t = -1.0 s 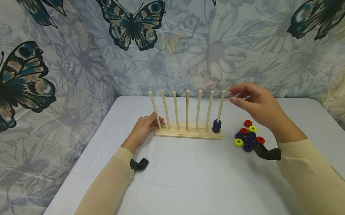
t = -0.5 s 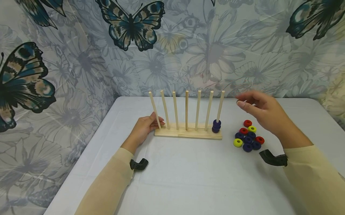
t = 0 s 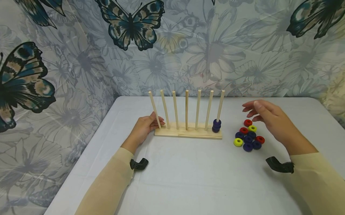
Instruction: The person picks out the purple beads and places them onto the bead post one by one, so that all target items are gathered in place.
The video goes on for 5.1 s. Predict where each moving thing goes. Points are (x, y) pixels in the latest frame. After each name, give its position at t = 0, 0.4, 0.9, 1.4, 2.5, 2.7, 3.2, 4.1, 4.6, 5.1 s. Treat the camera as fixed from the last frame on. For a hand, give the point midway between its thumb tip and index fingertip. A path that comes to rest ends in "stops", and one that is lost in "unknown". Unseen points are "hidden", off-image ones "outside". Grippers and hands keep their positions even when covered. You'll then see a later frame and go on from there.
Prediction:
purple ring bead: (252, 136) (252, 136) (252, 136) (252, 136) (252, 134) (252, 134) (253, 134) (255, 130) (256, 128) (258, 125)
right hand: (253, 105) (259, 109) (266, 116) (264, 124) (257, 135) (257, 135) (256, 135) (259, 131) (259, 129) (260, 126)

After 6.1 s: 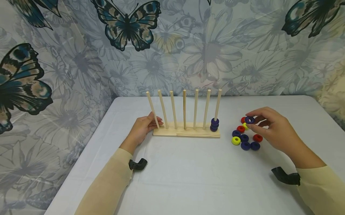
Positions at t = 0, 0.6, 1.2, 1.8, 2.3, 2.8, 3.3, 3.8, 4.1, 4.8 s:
purple ring bead: (250, 120) (244, 117) (236, 107) (225, 96) (222, 92) (221, 89) (221, 89) (215, 118) stops
right hand: (254, 122) (248, 119) (239, 108) (229, 97) (225, 93) (224, 90) (224, 90) (224, 90) (225, 91) (232, 95)

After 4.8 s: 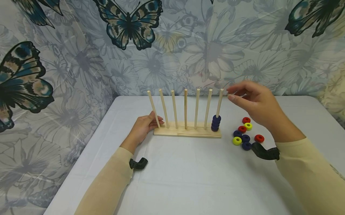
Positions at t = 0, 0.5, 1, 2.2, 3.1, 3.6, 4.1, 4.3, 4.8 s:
right hand: (234, 94) (244, 99) (255, 103) (254, 125) (250, 136) (251, 137) (251, 137) (251, 137) (254, 134)

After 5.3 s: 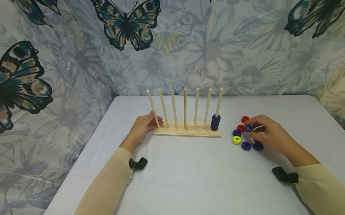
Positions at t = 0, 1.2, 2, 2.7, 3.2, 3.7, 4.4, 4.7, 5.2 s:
purple ring bead: (249, 128) (241, 120) (226, 102) (223, 94) (223, 90) (223, 89) (221, 91) (217, 113) (217, 113)
right hand: (252, 130) (244, 122) (228, 104) (225, 96) (226, 92) (225, 90) (224, 92) (224, 94) (227, 95)

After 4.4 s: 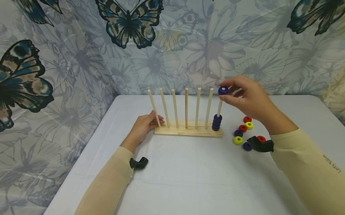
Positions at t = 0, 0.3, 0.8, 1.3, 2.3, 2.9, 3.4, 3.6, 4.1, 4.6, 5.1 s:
purple ring bead: (223, 90) (218, 113) stops
right hand: (226, 92) (226, 93) (229, 94) (237, 98) (252, 108) (251, 117) (249, 121) (249, 122) (244, 132) (244, 134) (245, 135)

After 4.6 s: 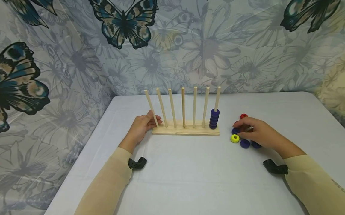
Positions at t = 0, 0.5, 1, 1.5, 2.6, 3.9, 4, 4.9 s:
purple ring bead: (236, 131) (236, 131) (237, 130) (240, 126) (243, 119) (232, 106) (231, 104) (221, 90)
right hand: (241, 132) (241, 132) (241, 131) (242, 128) (246, 121) (234, 109) (233, 106) (223, 92)

